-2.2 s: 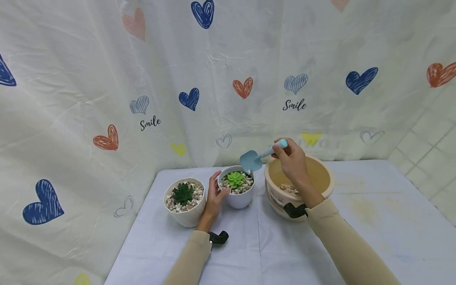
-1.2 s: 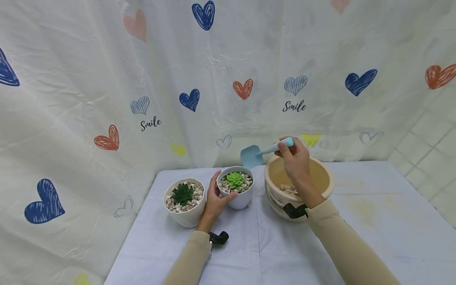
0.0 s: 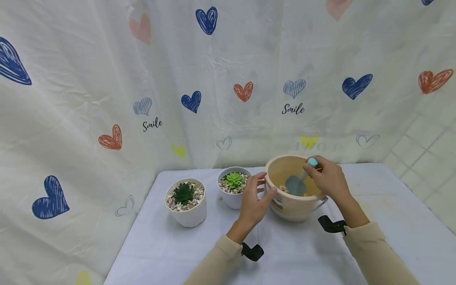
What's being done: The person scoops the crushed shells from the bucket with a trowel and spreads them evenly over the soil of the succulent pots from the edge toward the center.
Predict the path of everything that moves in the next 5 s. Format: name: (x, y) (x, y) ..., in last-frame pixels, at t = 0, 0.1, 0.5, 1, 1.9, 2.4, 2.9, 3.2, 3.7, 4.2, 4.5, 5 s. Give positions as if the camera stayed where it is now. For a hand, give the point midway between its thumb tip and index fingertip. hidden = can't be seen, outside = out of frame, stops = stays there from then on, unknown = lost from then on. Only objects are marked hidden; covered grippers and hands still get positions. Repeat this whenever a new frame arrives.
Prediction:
light blue trowel: (300, 179) (298, 181) (298, 183) (296, 185) (295, 182) (297, 178) (300, 174) (304, 172) (307, 170) (308, 170) (309, 168) (298, 159)
left hand: (278, 181) (278, 180) (279, 180) (280, 180) (279, 180) (279, 180) (279, 180) (279, 180) (279, 180) (279, 180) (279, 181) (255, 172)
right hand: (312, 165) (309, 167) (307, 169) (306, 170) (310, 164) (318, 159) (326, 158) (332, 158) (337, 158) (339, 158) (341, 157) (331, 149)

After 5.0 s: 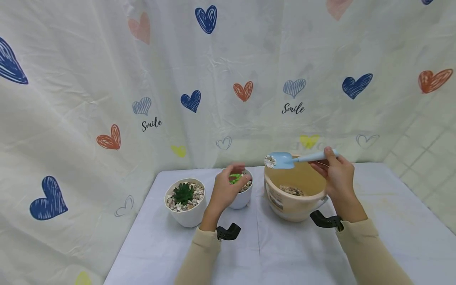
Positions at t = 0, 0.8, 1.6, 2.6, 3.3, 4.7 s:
light blue trowel: (299, 159) (279, 157) (270, 160) (267, 162) stops
left hand: (255, 172) (239, 178) (233, 183) stops
right hand: (332, 149) (307, 148) (294, 148) (288, 149) stops

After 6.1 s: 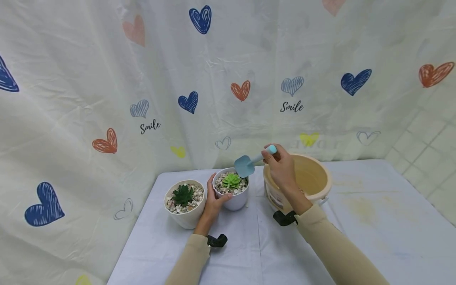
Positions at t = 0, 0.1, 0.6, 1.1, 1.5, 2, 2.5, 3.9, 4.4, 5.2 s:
light blue trowel: (253, 162) (253, 161) (255, 158) (258, 155) (292, 149) (302, 173) (295, 184) (299, 173) (304, 170) (294, 156)
left hand: (229, 183) (228, 183) (228, 183) (230, 183) (231, 181) (267, 189) (277, 182) (276, 181) (276, 181) (251, 172)
right hand: (269, 149) (270, 149) (273, 148) (280, 145) (320, 141) (320, 158) (303, 170) (327, 156) (335, 155) (325, 144)

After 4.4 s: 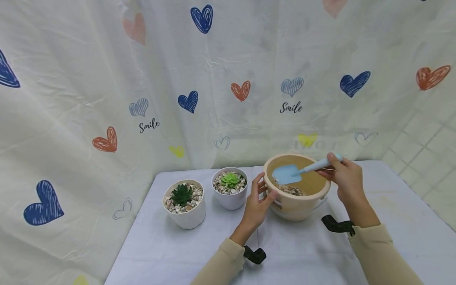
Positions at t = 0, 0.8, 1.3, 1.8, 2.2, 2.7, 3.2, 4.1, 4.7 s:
light blue trowel: (304, 170) (294, 156) (277, 159) (270, 160) (265, 160) (261, 162) (258, 162) (278, 156) (317, 158)
left hand: (276, 181) (251, 172) (233, 171) (233, 177) (233, 179) (233, 180) (233, 181) (233, 172) (268, 177)
right hand: (334, 156) (325, 144) (305, 146) (295, 146) (287, 146) (279, 147) (275, 149) (304, 145) (349, 149)

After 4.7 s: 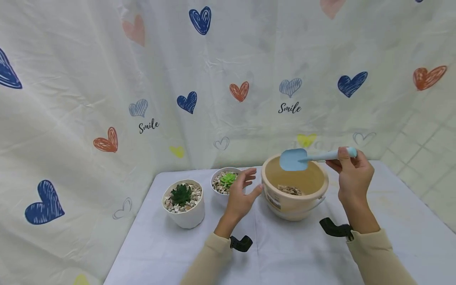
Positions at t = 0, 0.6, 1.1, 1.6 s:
light blue trowel: (314, 158) (307, 177) (303, 183) (306, 185)
left hand: (266, 177) (278, 179) stops
right hand: (345, 149) (327, 161) (317, 167) (319, 168)

